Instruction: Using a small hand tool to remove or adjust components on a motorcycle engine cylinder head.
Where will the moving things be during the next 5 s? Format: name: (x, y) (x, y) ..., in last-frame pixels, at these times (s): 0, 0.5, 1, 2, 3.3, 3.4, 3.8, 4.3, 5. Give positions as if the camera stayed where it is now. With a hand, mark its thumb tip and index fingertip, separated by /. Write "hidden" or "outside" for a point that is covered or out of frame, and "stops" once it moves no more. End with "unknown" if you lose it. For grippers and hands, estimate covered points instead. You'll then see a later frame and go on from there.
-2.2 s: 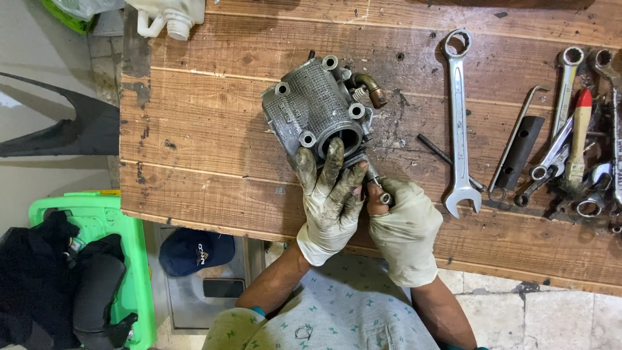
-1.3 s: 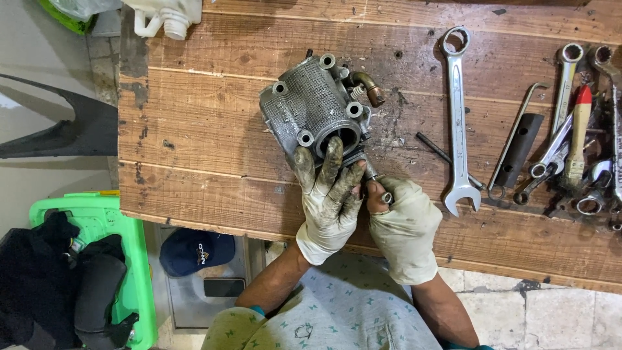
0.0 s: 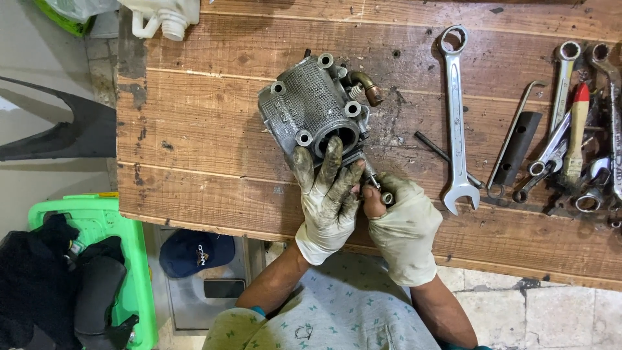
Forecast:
thin steel socket wrench: (379, 188) (379, 187) (380, 189) (388, 218) hidden hidden hidden hidden hidden
small silver combination wrench: hidden hidden hidden hidden hidden hidden (475, 165) (384, 191) (383, 189)
left hand: (354, 179)/(360, 165) (353, 178)/(359, 162) (353, 181)/(361, 162) (354, 189)/(360, 165) (315, 178)/(293, 157) (316, 179)/(294, 159) (328, 191)/(290, 158) (354, 202)/(306, 158) (350, 199)/(311, 157)
right hand: (367, 185)/(380, 182) (368, 184)/(379, 182) (371, 182)/(380, 185) (397, 223)/(396, 224) unknown

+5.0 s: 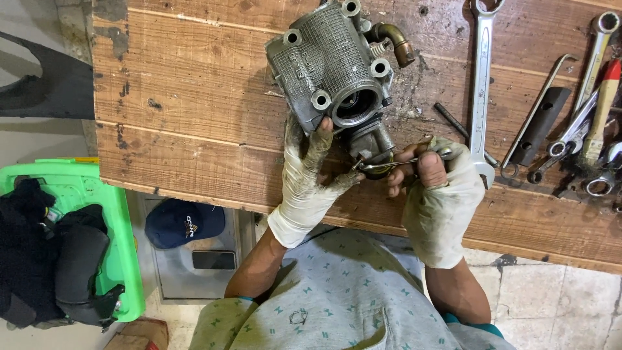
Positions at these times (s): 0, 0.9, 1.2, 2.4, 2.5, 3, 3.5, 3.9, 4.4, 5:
small silver combination wrench: (402, 162) (399, 159) (389, 159) (360, 171) (359, 170) (347, 176) (408, 180) (400, 163) (399, 165) (395, 164)
left hand: (362, 172)/(325, 123) (364, 169)/(328, 124) (369, 161)/(335, 118) (360, 142)/(324, 94) (353, 132)/(323, 90) (338, 115)/(326, 94) (352, 126)/(323, 89) (363, 155)/(331, 109) (365, 163)/(336, 116) (359, 163)/(329, 120)
right hand: (429, 152)/(425, 153) (422, 145)/(423, 146) (395, 146)/(396, 154) (355, 173)/(361, 161) (353, 171)/(358, 159) (326, 207)/(309, 193) (425, 188)/(417, 180) (429, 153)/(427, 157) (430, 156)/(420, 161) (410, 154)/(409, 153)

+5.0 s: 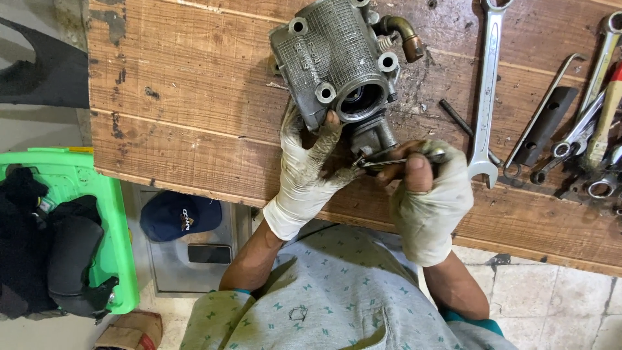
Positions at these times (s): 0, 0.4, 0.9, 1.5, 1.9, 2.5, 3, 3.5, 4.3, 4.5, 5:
small silver combination wrench: (400, 161) (404, 162) (408, 163) (404, 163) (403, 169) (404, 167) (405, 166) (403, 167) (353, 168) (414, 174) (406, 166)
left hand: (364, 160)/(336, 114) (339, 111)/(322, 77) (376, 154)/(348, 110) (365, 167)/(339, 115) (364, 156)/(337, 112) (364, 152)/(340, 105) (369, 165)/(339, 115) (368, 160)/(339, 113) (354, 115)/(327, 82) (360, 148)/(332, 97) (367, 158)/(341, 113)
right hand: (418, 151)/(415, 150) (323, 199)/(313, 193) (437, 154)/(432, 156) (433, 155)/(425, 158) (428, 165)/(421, 165) (356, 241)/(333, 221) (435, 159)/(421, 162) (430, 163)/(424, 164) (317, 213)/(314, 203) (439, 175)/(432, 172) (436, 164)/(431, 162)

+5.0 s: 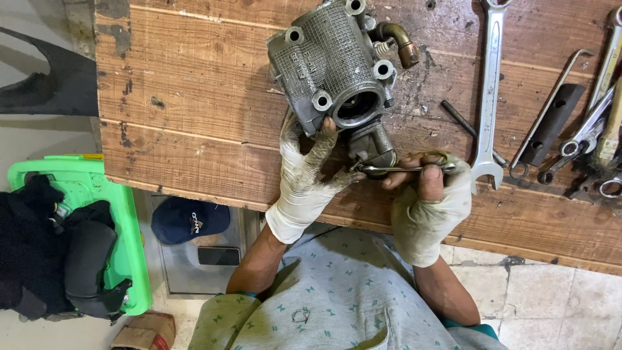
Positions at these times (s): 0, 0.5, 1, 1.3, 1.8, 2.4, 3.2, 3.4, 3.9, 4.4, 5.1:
grey metal engine cylinder head: (332, 72) (333, 72) (331, 73) (333, 72) (332, 73) (331, 72) (337, 73) (337, 73) (337, 72) (303, 91) (302, 91)
small silver combination wrench: (404, 169) (387, 168) (394, 213) (413, 174) (401, 172) (350, 172) (414, 139) (413, 149) stops
left hand: (365, 162)/(335, 118) (352, 157)/(324, 121) (339, 123)/(319, 91) (356, 147)/(325, 101) (366, 159)/(336, 118) (337, 118)/(319, 92) (341, 165)/(298, 123) (317, 144)/(222, 87) (336, 124)/(297, 30) (317, 133)/(238, 85) (315, 135)/(236, 88)
right hand: (435, 166)/(431, 164) (391, 169)/(395, 159) (384, 227)/(374, 213) (440, 165)/(432, 167) (412, 167)/(408, 165) (321, 211)/(305, 200) (413, 141)/(419, 131) (419, 155)/(424, 148) (369, 175)/(392, 154) (382, 150)/(389, 123) (376, 158)/(377, 151)

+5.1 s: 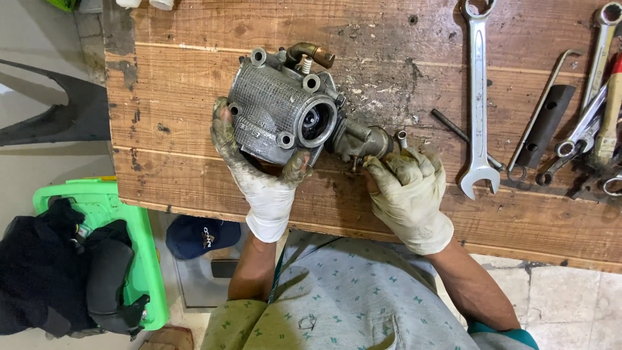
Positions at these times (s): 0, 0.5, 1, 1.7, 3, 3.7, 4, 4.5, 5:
grey metal engine cylinder head: (290, 111) (289, 110) (291, 112) (290, 118) (299, 169) (290, 188) (289, 190) (285, 194) (287, 189)
small silver combination wrench: (405, 148) (405, 148) (405, 148) (405, 148) (406, 160) (414, 169) (466, 254) (380, 230) (375, 226)
left hand: (304, 151)/(227, 113) (302, 151)/(225, 111) (324, 169)/(212, 121) (313, 176)/(211, 133) (323, 199)/(258, 102) (324, 229)/(249, 159) (316, 227)/(246, 161) (313, 234)/(241, 160) (317, 226)/(242, 159)
right hand: (370, 168)/(369, 161) (377, 173)/(371, 160) (396, 152)/(409, 123) (384, 126)/(376, 119) (399, 171)/(413, 168) (412, 183)/(409, 165) (460, 246)/(459, 236) (392, 228)/(396, 220) (384, 223)/(387, 208)

